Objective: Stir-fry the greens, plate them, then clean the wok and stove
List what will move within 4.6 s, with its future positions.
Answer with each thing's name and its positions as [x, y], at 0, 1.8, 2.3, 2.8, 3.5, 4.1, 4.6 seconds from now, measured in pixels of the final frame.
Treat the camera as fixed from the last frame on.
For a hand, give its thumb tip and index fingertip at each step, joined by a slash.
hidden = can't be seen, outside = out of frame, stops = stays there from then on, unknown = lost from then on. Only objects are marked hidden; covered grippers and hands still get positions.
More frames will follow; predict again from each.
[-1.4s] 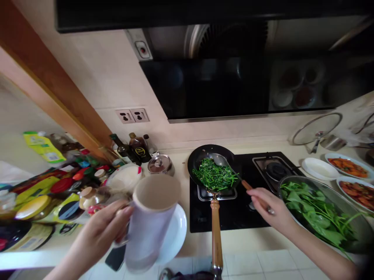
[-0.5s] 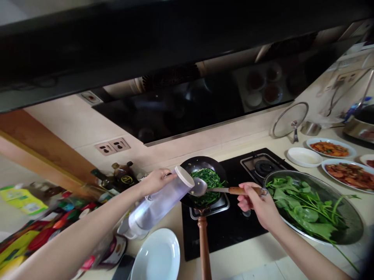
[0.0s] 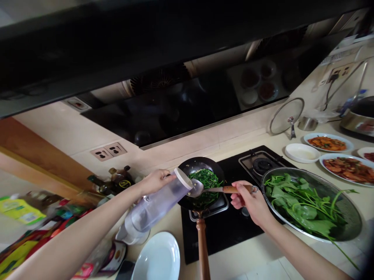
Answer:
translucent water pitcher: [158, 202] hidden hidden outside stops
metal ladle with wooden handle: [221, 189] [195, 188] [178, 186] [179, 232] [207, 175] [215, 222] [213, 198]
stir-fried greens: [205, 187] [205, 187] [196, 183] [195, 193] [194, 187] [196, 189] [193, 189]
right hand: [235, 182]/[234, 185] [207, 187]/[207, 183] [185, 197]/[185, 193] [189, 249]/[186, 254] [217, 172]/[216, 172] [245, 249]/[230, 246] [224, 214]/[218, 215]

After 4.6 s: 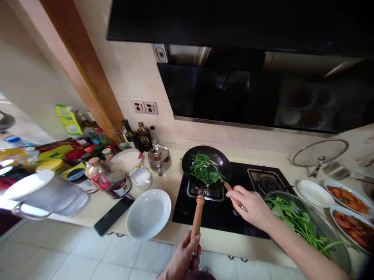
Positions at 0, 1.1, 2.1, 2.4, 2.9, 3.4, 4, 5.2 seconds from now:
metal ladle with wooden handle: [225, 183] [212, 194] [220, 184] [213, 179] [227, 169] [215, 189] [222, 175] [223, 180]
left hand: [198, 231]/[199, 237] [199, 236]/[200, 239] [194, 239]/[198, 241] [192, 240]/[196, 243] [191, 240]/[194, 245] stops
right hand: [232, 198]/[225, 197] [237, 206]/[238, 204] [228, 193]/[225, 195] [219, 184]/[214, 183] [237, 169]/[236, 170] [220, 205]/[214, 204] [231, 180]/[230, 180] [232, 186]/[230, 186]

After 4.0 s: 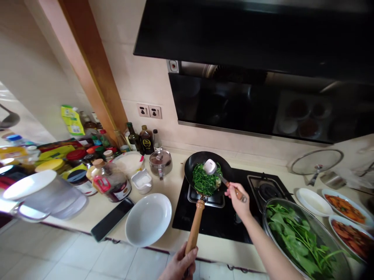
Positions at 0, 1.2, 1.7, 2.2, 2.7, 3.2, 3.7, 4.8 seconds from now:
metal ladle with wooden handle: [225, 182] [226, 187] [241, 188] [212, 182] [224, 187] [232, 171] [228, 168] [213, 187]
stir-fried greens: [205, 180] [208, 176] [208, 179] [203, 178] [204, 172] [198, 174] [203, 176] [202, 175]
right hand: [235, 187]/[233, 187] [236, 192]/[234, 193] [243, 187]/[242, 190] [220, 194]/[215, 191] [232, 196]/[227, 195] [237, 169]/[235, 170] [241, 168]/[238, 167] [217, 215]/[211, 212]

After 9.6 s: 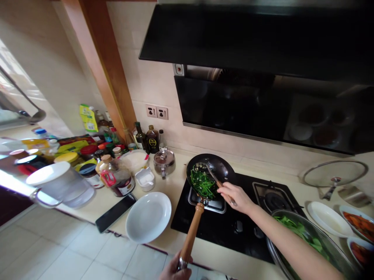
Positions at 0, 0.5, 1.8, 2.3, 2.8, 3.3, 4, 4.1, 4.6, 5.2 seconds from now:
metal ladle with wooden handle: [218, 183] [227, 195] [217, 203] stops
large steel bowl: [309, 247] [309, 247] [309, 247] [309, 247] [309, 247] [324, 264] [328, 268] stops
raw leafy greens: [304, 237] [304, 237] [304, 237] [304, 237] [304, 237] [304, 237] [321, 257] [324, 257] outside [313, 258]
right hand: [226, 194]/[220, 194] [235, 219]/[225, 213] [237, 220]/[238, 219] [232, 254]/[234, 251] outside [350, 263]/[341, 254] [362, 250]/[348, 243] [370, 250]/[354, 243] [331, 260]/[324, 261] [354, 272]/[343, 259]

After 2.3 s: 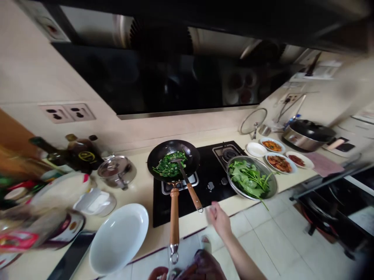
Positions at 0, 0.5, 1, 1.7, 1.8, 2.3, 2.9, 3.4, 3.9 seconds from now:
raw leafy greens: [249, 178] [249, 178] [249, 178] [255, 174] [255, 173] [260, 184] [251, 177] stops
right hand: [210, 208]/[211, 206] [281, 197]/[279, 198] [266, 168]/[263, 166] [269, 158]/[263, 158] [271, 156]/[265, 156] [259, 172]/[257, 175] [268, 171]/[264, 168] [270, 170]/[265, 168] [275, 178]/[270, 176]

